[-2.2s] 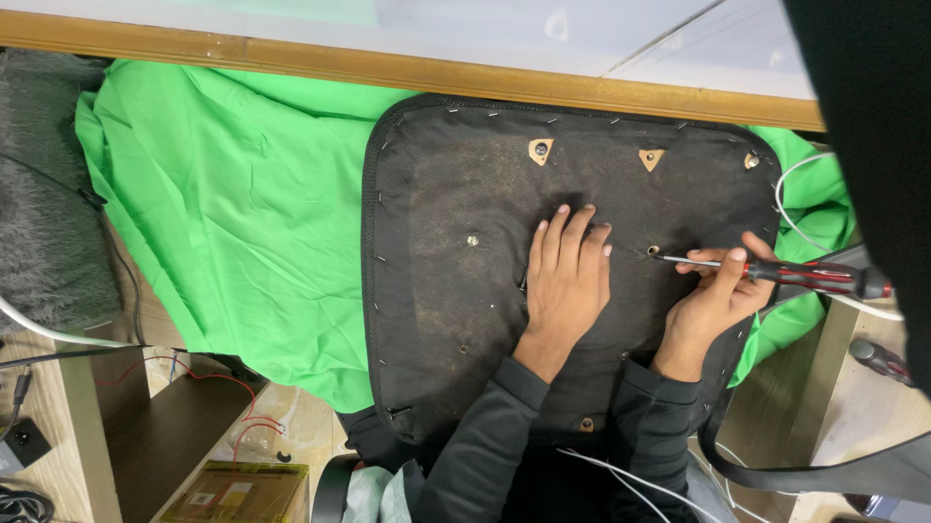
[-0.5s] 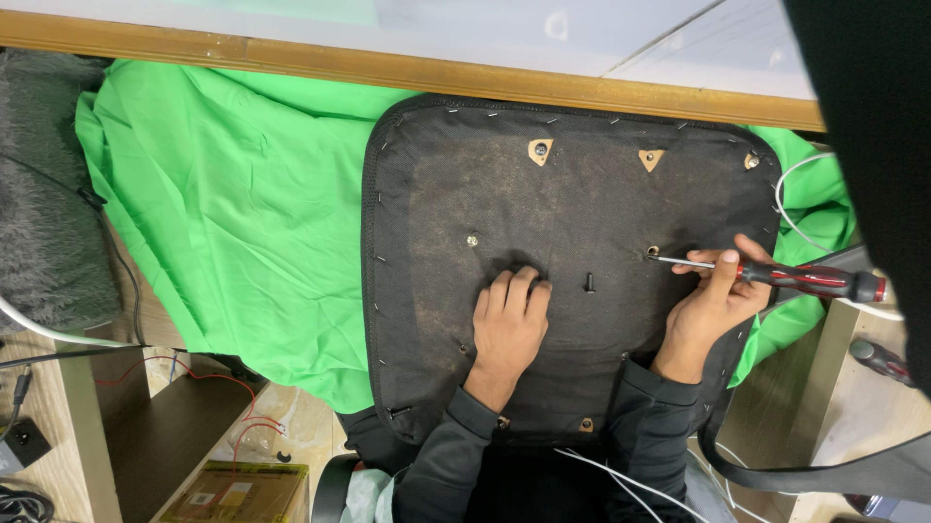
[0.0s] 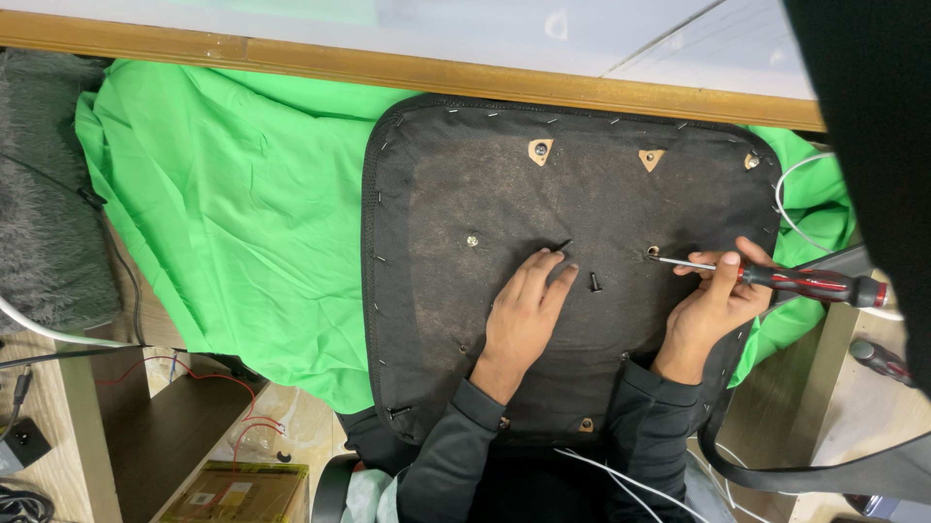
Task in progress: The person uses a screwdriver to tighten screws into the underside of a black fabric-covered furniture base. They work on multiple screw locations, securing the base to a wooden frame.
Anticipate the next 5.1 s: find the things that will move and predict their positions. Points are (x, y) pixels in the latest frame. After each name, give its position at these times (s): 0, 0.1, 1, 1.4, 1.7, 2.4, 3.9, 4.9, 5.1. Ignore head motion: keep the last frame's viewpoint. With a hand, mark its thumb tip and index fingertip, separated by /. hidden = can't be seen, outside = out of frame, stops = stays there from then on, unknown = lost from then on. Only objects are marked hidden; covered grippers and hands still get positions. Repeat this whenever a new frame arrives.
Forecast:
red and black screwdriver: (780, 278) (779, 277) (786, 279) (790, 287) (790, 286) (790, 287) (799, 296) stops
small black screw: (561, 247) (579, 242) (655, 240) (644, 233) (655, 232) (651, 244) (667, 257) stops
left hand: (549, 282)/(570, 265) (571, 276)/(583, 253) (632, 272)/(649, 253) (634, 267)/(653, 251) (632, 277)/(652, 252) (637, 270)/(655, 252) (658, 259)/(661, 248) (649, 264)/(660, 250) (661, 267)/(660, 252)
right hand: (733, 252)/(744, 239) (735, 252)/(745, 239) (745, 254)/(755, 241) (763, 266)/(771, 244) (764, 266)/(770, 243) (766, 266)/(771, 245) (783, 277)/(780, 253) (773, 276)/(772, 258) (771, 278)/(774, 258)

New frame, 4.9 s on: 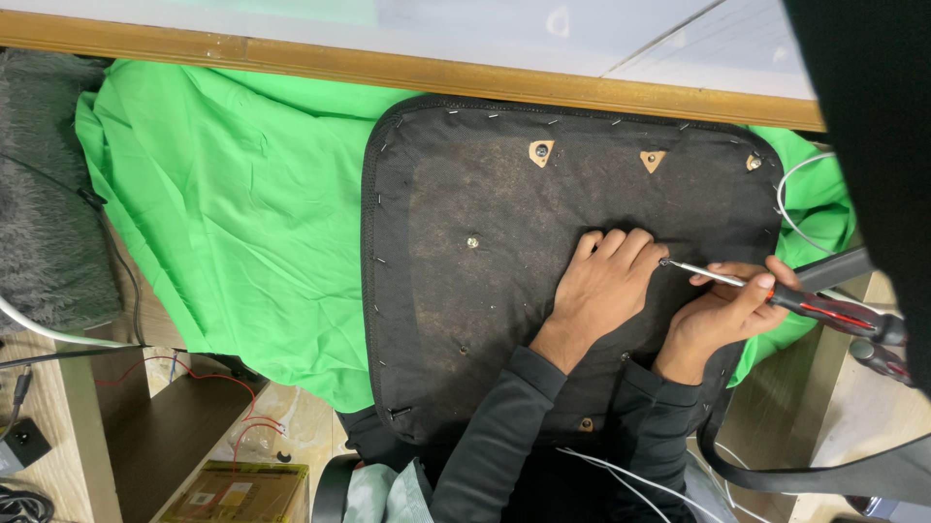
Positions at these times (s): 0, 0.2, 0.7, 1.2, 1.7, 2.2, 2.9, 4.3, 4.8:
red and black screwdriver: (794, 299) (794, 301) (791, 304) (785, 313) (782, 316) (785, 310) (782, 313) (773, 306) (758, 295)
right hand: (771, 276)/(771, 258) (770, 278)/(773, 258) (761, 281)/(771, 263) (743, 283)/(766, 267) (732, 279)/(791, 267) (733, 276)/(791, 266) (728, 279)/(774, 267) (712, 295)/(764, 263) (704, 274)/(751, 255)

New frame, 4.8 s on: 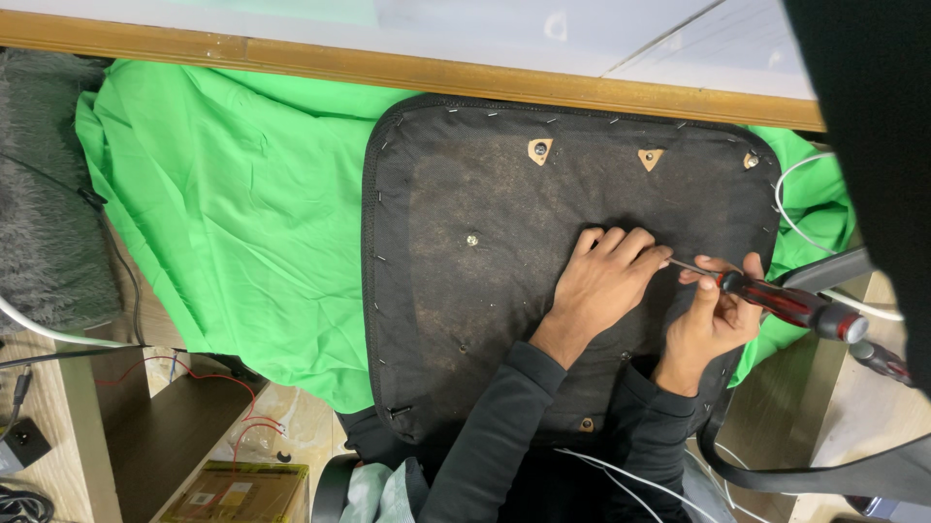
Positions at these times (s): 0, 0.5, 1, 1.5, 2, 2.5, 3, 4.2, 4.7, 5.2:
red and black screwdriver: (759, 293) (745, 296) (739, 293) (747, 292) (748, 282) (733, 282) (734, 283) (713, 293) (747, 296) (773, 276)
right hand: (705, 272)/(752, 254) (690, 276)/(745, 254) (685, 273)/(740, 256) (678, 263)/(735, 243) (678, 261)/(736, 244) (673, 263)/(721, 251) (670, 262)/(704, 253) (662, 263)/(706, 245) (669, 260)/(731, 249) (692, 252)/(783, 254)

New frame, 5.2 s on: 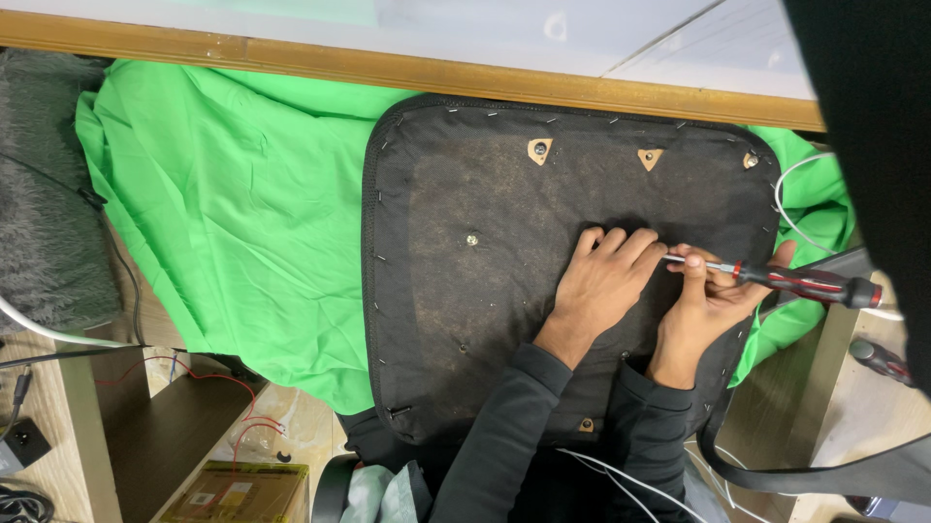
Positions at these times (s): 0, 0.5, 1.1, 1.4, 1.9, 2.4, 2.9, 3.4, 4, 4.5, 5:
red and black screwdriver: (774, 276) (764, 222) (793, 249) (772, 233) (649, 215) stops
right hand: (693, 252)/(784, 254) (717, 260)/(804, 260) (744, 276)/(812, 282) (738, 270)/(793, 273) (728, 264)/(744, 250) (744, 269)/(783, 273) (741, 261)/(785, 266) (747, 275)/(801, 261) (738, 263)/(791, 258) (759, 278)/(826, 249) (768, 271)/(810, 258)

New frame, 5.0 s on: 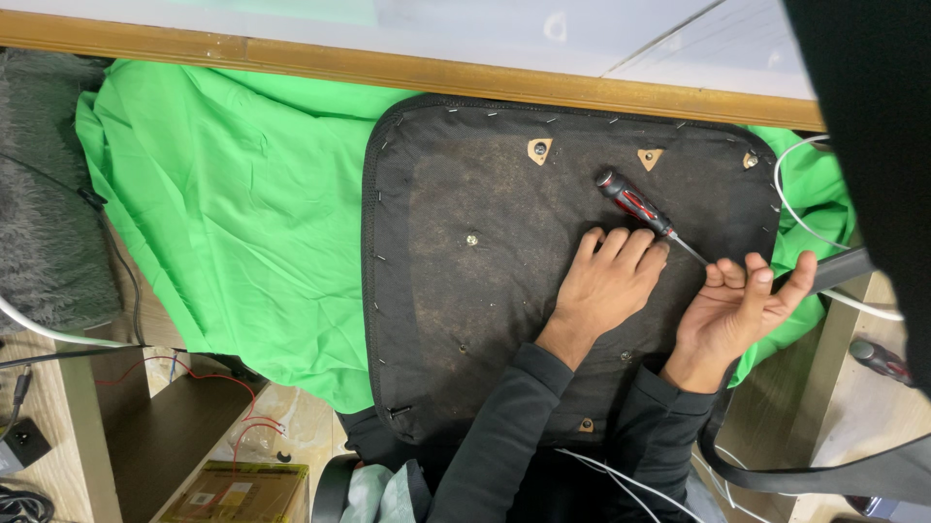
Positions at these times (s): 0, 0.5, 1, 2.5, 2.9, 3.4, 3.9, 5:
red and black screwdriver: (649, 215) (649, 215) (649, 215) (649, 215) (647, 214) (649, 216) (773, 236) (768, 286)
right hand: (768, 271)/(809, 258) (792, 276)/(798, 252) (795, 271)/(802, 243) (727, 259)/(749, 253) (673, 264)/(671, 236) (671, 250)/(681, 236) (733, 273)/(775, 260) (713, 265)/(757, 260)

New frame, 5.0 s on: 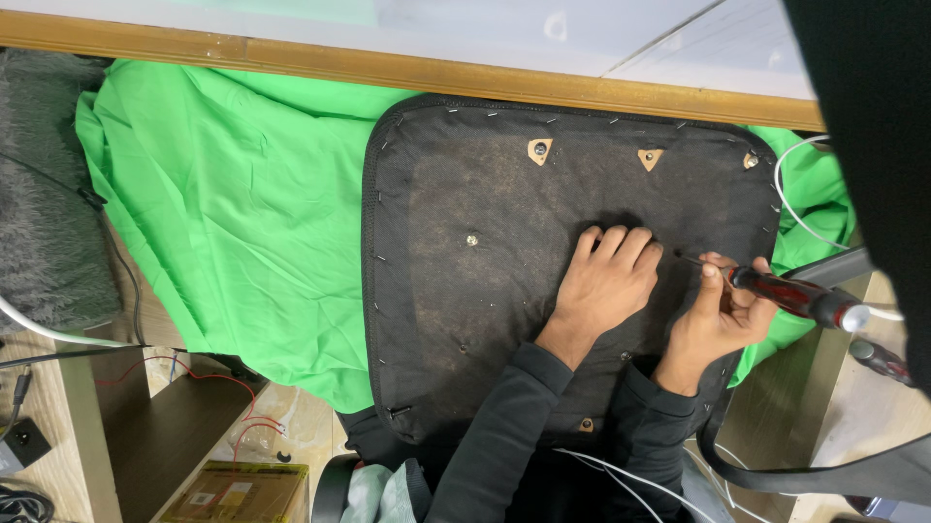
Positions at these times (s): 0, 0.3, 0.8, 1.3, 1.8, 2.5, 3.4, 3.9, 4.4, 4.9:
red and black screwdriver: (768, 286) (753, 280) (762, 283) (783, 277) (778, 278) (769, 270) (773, 266) (769, 273) (764, 277) (752, 280)
small black screw: (678, 256) (693, 254) (687, 261) (680, 268) (674, 267) (673, 265) (676, 266) (671, 268) (663, 271) hidden
right hand: (713, 265)/(757, 260) (713, 260)/(737, 253) (718, 261)/(729, 261) (722, 267)/(744, 261) (713, 266)/(735, 263) (708, 261)/(728, 259) (713, 260)/(735, 257) (709, 265)/(728, 261) (702, 270)/(723, 264) (691, 272)/(712, 269)

